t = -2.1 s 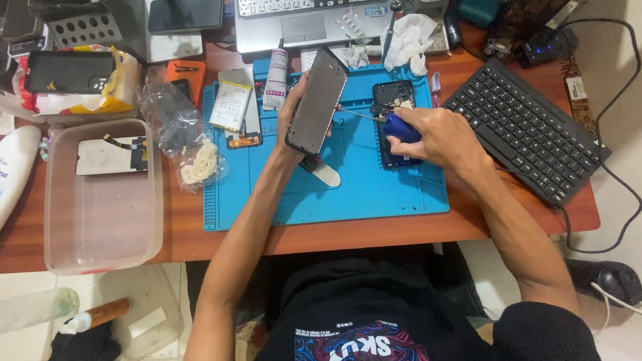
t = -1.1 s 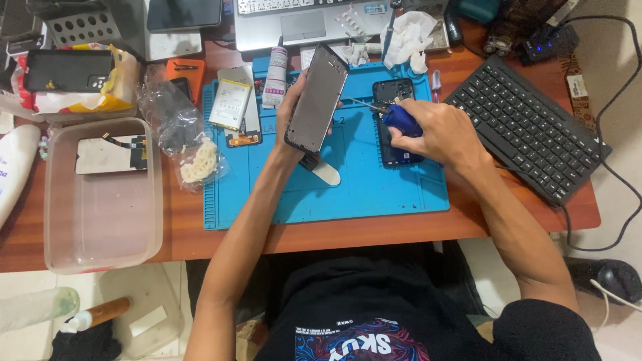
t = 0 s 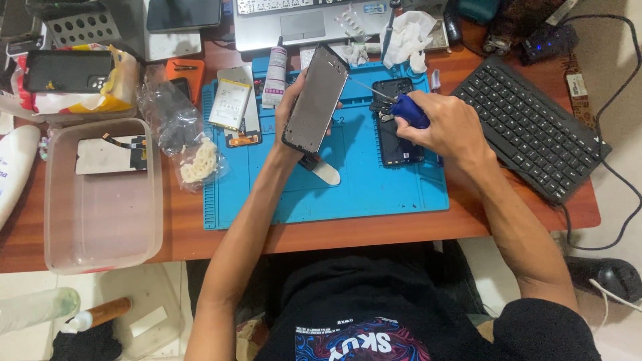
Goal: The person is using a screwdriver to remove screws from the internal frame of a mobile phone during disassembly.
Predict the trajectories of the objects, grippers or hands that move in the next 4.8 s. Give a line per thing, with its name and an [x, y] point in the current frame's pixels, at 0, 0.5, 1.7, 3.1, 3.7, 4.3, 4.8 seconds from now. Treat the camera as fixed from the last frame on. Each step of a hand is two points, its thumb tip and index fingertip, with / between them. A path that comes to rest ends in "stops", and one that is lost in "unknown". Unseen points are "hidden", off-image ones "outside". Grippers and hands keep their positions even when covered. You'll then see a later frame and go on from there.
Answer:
grey phone frame with black rim: [315, 99] [318, 99] [319, 101] [314, 95] [314, 95] [321, 81] [341, 79]
blue-handled screwdriver with thin metal tip: [406, 109] [407, 110] [405, 116] [404, 111] [408, 104] [411, 101] [417, 95]
left hand: [296, 75]/[325, 77] [299, 76]/[328, 78] [303, 80]/[331, 71] [292, 74]/[324, 75] [292, 73]/[330, 80] [329, 101]/[311, 61] [342, 108]/[325, 85]
right hand: [395, 121]/[409, 102] [396, 125]/[409, 104] [393, 128]/[405, 109] [393, 124]/[405, 103] [395, 117]/[410, 95] [399, 111]/[413, 93] [403, 105]/[422, 83]

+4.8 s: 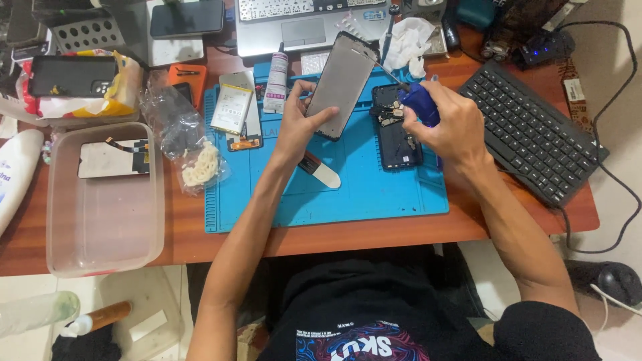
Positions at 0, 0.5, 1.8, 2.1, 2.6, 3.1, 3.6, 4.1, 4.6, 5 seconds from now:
grey phone frame with black rim: [341, 84] [324, 99] [323, 87] [302, 84] [292, 77] stops
blue-handled screwdriver with thin metal tip: [416, 100] [415, 102] [403, 115] [402, 116] [400, 122] [400, 122] stops
left hand: [342, 112]/[326, 90] [308, 84]/[303, 76] [331, 108]/[331, 95] [309, 85]/[307, 81] [300, 80]/[298, 81] stops
right hand: [402, 109]/[421, 88] [399, 111]/[418, 90] [392, 127]/[402, 104] [390, 129]/[400, 109] [388, 133]/[400, 114] [387, 136]/[400, 117] stops

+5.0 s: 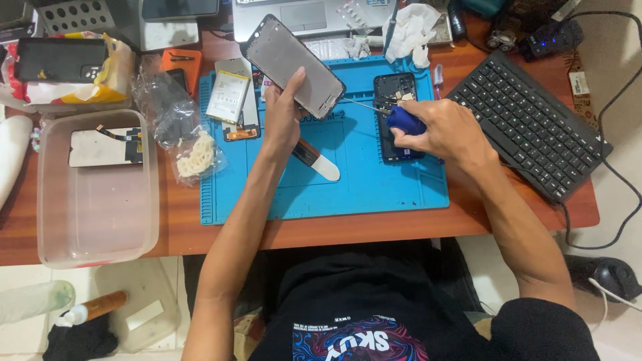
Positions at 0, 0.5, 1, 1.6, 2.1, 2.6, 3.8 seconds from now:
blue-handled screwdriver with thin metal tip: [401, 118] [400, 120] [399, 123] [402, 117] [400, 119] [391, 128] [389, 128]
left hand: [302, 69]/[302, 71] [302, 68]/[302, 71] [301, 69]/[302, 71] [299, 70]/[294, 63] [298, 71]/[294, 63] [289, 68]/[290, 56] [297, 71]/[295, 61]
right hand: [388, 131]/[400, 111] [388, 135]/[399, 113] [388, 138]/[397, 116] [393, 134]/[402, 112] [391, 135]/[402, 116] [383, 144]/[389, 118] [380, 149]/[387, 119]

